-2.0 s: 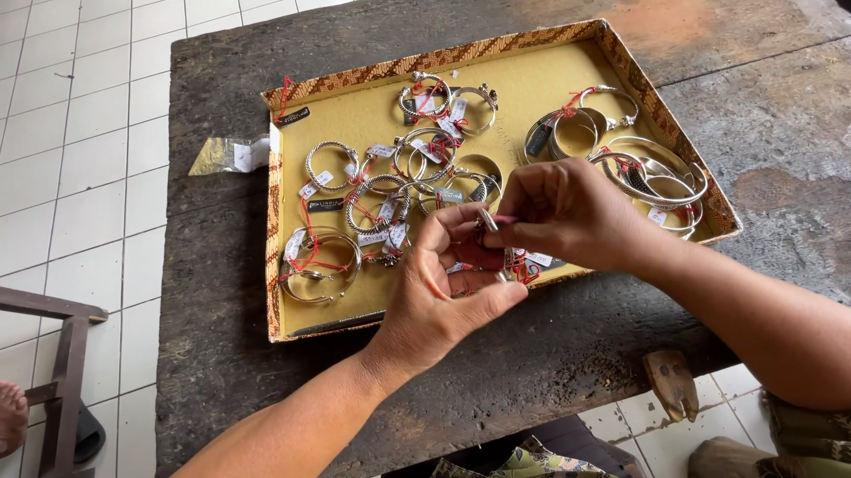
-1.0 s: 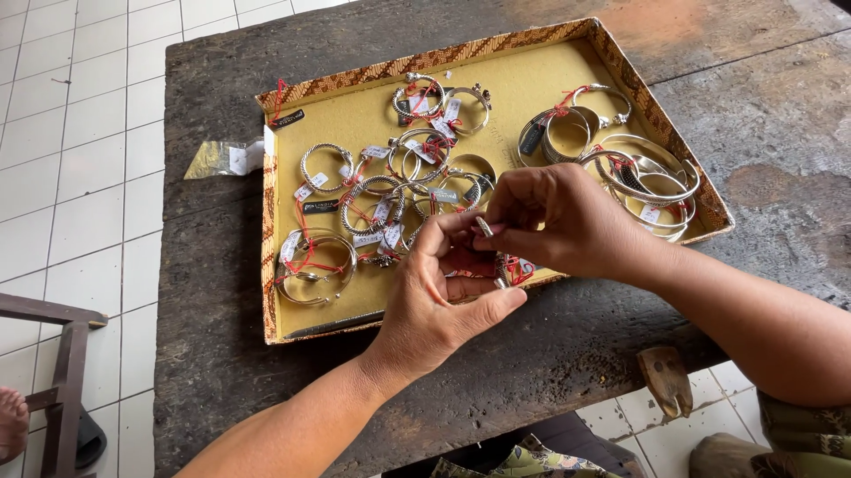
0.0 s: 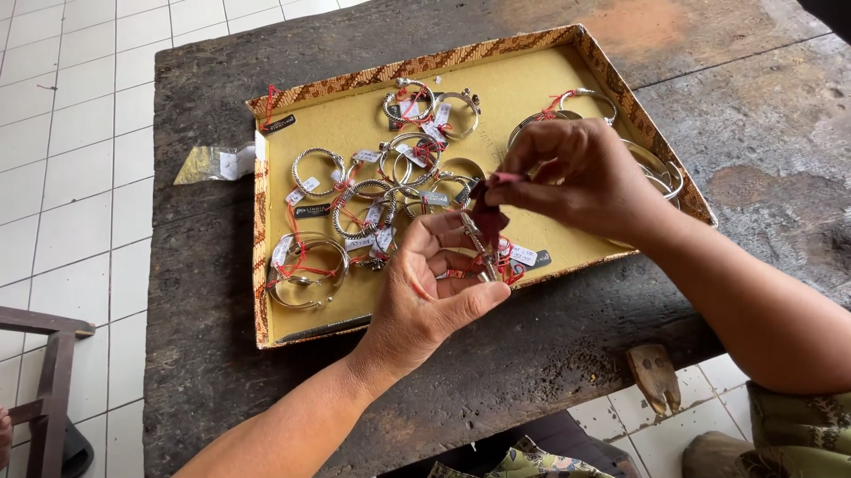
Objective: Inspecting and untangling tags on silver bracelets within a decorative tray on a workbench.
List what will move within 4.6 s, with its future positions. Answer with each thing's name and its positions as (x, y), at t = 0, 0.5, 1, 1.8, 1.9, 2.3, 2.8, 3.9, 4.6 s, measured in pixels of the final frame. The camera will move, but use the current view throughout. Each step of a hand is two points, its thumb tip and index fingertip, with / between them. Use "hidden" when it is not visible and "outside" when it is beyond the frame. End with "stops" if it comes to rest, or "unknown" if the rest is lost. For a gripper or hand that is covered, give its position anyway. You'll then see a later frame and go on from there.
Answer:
twisted silver cuff bracelet: (479, 247) (482, 252) (470, 252) (469, 247) (467, 246) (465, 246) (466, 230) stops
maroon polishing cloth: (491, 208) (488, 202) (488, 236) (483, 237) (479, 233) (477, 231) (484, 222) (495, 198) (487, 203)
left hand: (502, 293)/(471, 225) (487, 279)/(468, 223) (484, 274)/(475, 217) (486, 275)/(474, 207) (479, 269)/(472, 208) (476, 271)/(470, 205) (493, 282)/(453, 188) (499, 280)/(455, 193) (497, 276)/(454, 196)
right hand: (489, 197)/(504, 189) (490, 192)/(508, 181) (458, 245)/(471, 237) (463, 226)/(479, 222) (464, 224)/(479, 216) (461, 231)/(479, 217) (476, 222)/(481, 223) (488, 188)/(502, 191) (484, 192)/(491, 196)

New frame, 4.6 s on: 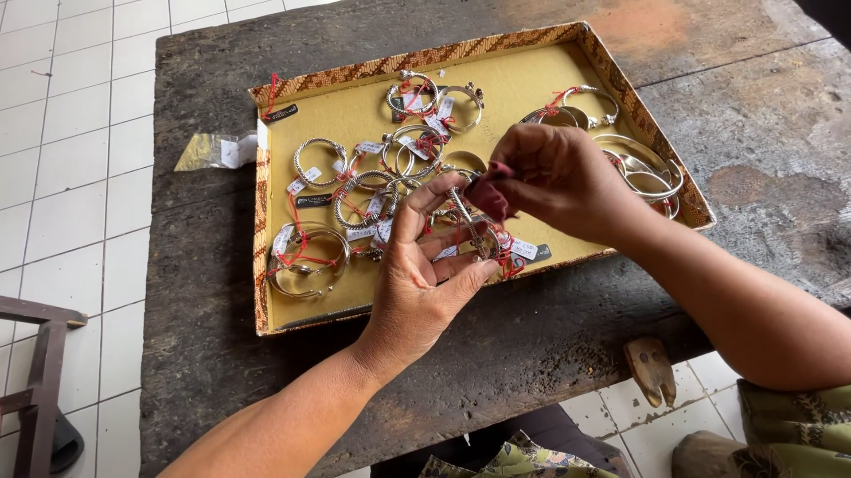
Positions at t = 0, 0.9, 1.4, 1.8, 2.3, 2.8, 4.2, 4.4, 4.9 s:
twisted silver cuff bracelet: (472, 224) (461, 218) (458, 215) (476, 236) (458, 208) (469, 238) (497, 225) (500, 230) (504, 226)
maroon polishing cloth: (489, 194) (468, 232) (488, 225) (467, 249) (501, 198) (493, 205) (476, 212) (485, 200) (490, 196)
left hand: (498, 266)/(457, 186) (493, 266)/(453, 188) (502, 268)/(450, 193) (486, 265)/(472, 211) (467, 237)/(431, 170) (463, 230)/(470, 209) (489, 265)/(493, 257) (497, 271)/(498, 268) (497, 267)/(501, 261)
right hand: (487, 183)/(494, 186) (467, 223)/(470, 216) (486, 230)/(487, 223) (461, 240)/(468, 235) (490, 195)/(504, 186) (478, 218)/(481, 212) (478, 209)/(485, 205) (488, 191)/(499, 189) (490, 189)/(513, 187)

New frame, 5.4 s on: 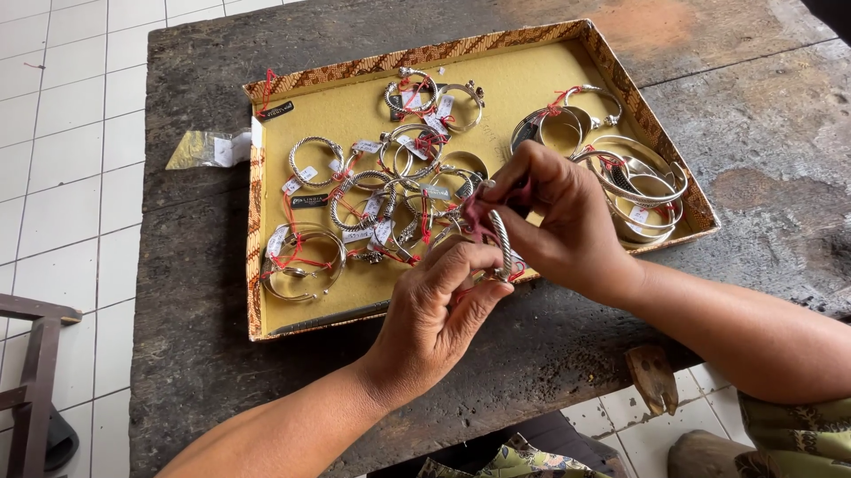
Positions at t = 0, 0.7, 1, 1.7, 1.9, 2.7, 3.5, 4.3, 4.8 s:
twisted silver cuff bracelet: (500, 235) (468, 267) (465, 229) (460, 215) (448, 206) (446, 213) (455, 205) (465, 226) (466, 189)
maroon polishing cloth: (484, 210) (475, 227) (496, 210) (477, 203) (471, 206) (498, 191) (525, 149) (495, 182) (529, 115)
left hand: (503, 283)/(500, 272) (497, 300)/(511, 290) (469, 274)/(479, 285) (461, 257)/(478, 277) (441, 246)/(470, 271) (429, 226)/(463, 234) (422, 219)/(449, 224) (453, 240)/(479, 250) (442, 218)/(472, 222)
right hand: (483, 205)/(494, 205) (470, 225)/(473, 217) (472, 207)/(491, 199) (471, 197)/(492, 194) (473, 193)/(490, 195) (477, 199)/(476, 188) (532, 135)/(510, 136) (486, 183)/(480, 180) (534, 105)/(515, 129)

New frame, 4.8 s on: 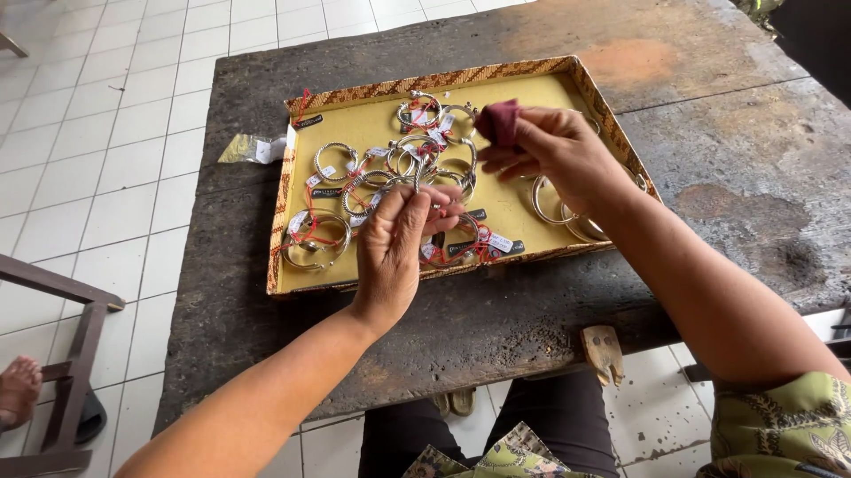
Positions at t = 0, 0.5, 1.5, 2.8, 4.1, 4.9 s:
twisted silver cuff bracelet: (441, 175) (466, 175) (450, 180) (454, 243) (447, 194) (455, 217)
maroon polishing cloth: (499, 125) (489, 155) (486, 158) hidden (458, 179) (452, 186)
left hand: (421, 195)/(448, 203) (442, 189)/(468, 194) (425, 185)/(451, 196) (486, 227)/(489, 218) (438, 206)/(445, 188) (452, 214)/(464, 199)
right hand: (501, 117)/(488, 136) (487, 164)/(480, 173) (475, 173)/(463, 166) (460, 185)/(438, 178) (465, 174)/(442, 147) (451, 177)/(432, 168)

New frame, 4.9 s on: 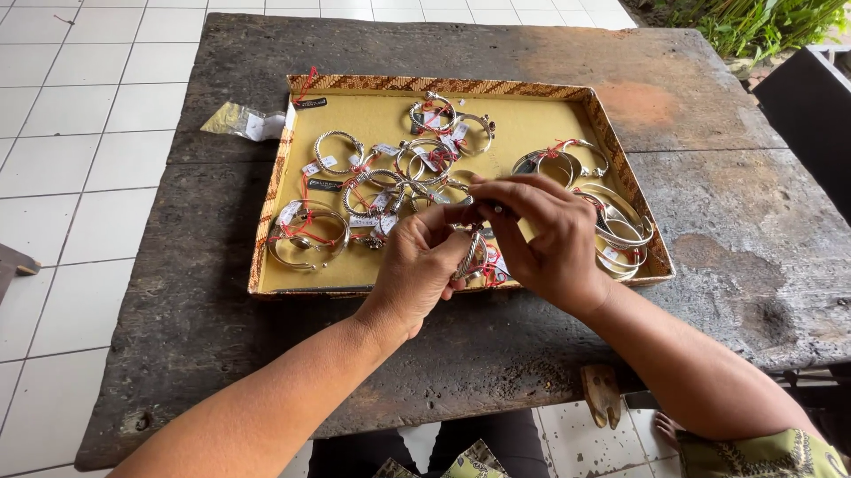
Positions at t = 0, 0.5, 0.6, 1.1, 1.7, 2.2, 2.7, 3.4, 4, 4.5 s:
twisted silver cuff bracelet: (477, 242) (473, 233) (470, 233) (464, 224) (461, 214) (470, 227) (486, 248) (449, 240) (461, 249) (478, 238)
maroon polishing cloth: (485, 210) (481, 212) (467, 207) (489, 207) (506, 230) (482, 220) (484, 222) (492, 220) (474, 222) (485, 209)
left hand: (471, 236)/(484, 221) (473, 227)/(474, 229) (467, 228)/(467, 229) (472, 212)/(479, 212) (440, 185)/(451, 175) (447, 194)/(459, 188) (472, 230)/(480, 227) (475, 220)/(481, 200) (484, 241)/(487, 222) (475, 242)/(497, 204)
right hand: (485, 200)/(468, 188) (480, 203)/(467, 191) (469, 208)/(453, 200) (495, 199)/(486, 190) (492, 214)/(490, 247) (480, 210)/(477, 219) (467, 216)/(475, 200) (488, 201)/(491, 191) (472, 216)/(480, 196) (490, 200)/(486, 194)

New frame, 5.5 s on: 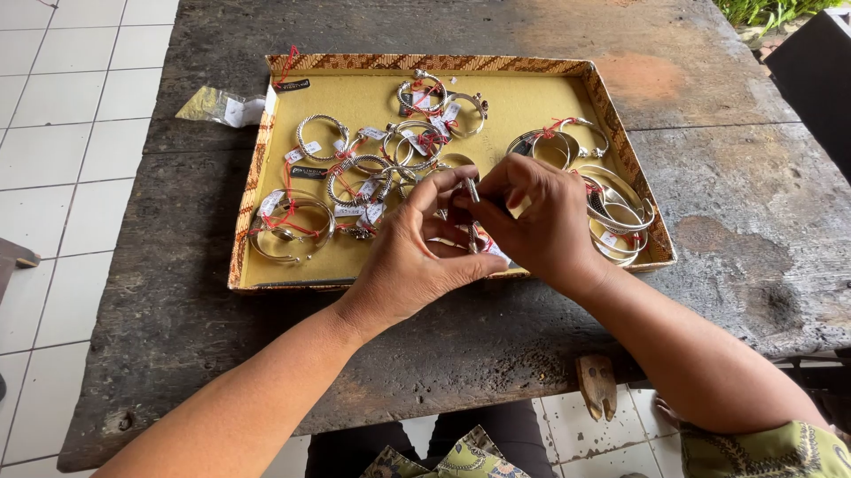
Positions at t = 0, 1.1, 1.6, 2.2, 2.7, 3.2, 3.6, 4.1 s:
twisted silver cuff bracelet: (472, 215) (472, 214) (476, 218) (457, 192) (466, 197) (480, 213) (488, 224) (479, 253)
maroon polishing cloth: (465, 206) (459, 214) (455, 232) (492, 177) (495, 173) (495, 188) (512, 218) (524, 243)
left hand: (505, 267)/(474, 172) (502, 267)/(472, 172) (494, 265)/(484, 175) (483, 241)/(453, 146) (492, 252)/(467, 148) (505, 272)/(485, 161) (479, 278)/(499, 165) (448, 308)/(509, 197)
right hand: (471, 198)/(485, 198) (454, 205)/(492, 207) (450, 218)/(448, 211) (496, 168)/(503, 164) (506, 162)/(512, 164) (473, 187)/(500, 179) (497, 208)/(516, 196) (517, 230)/(518, 210)

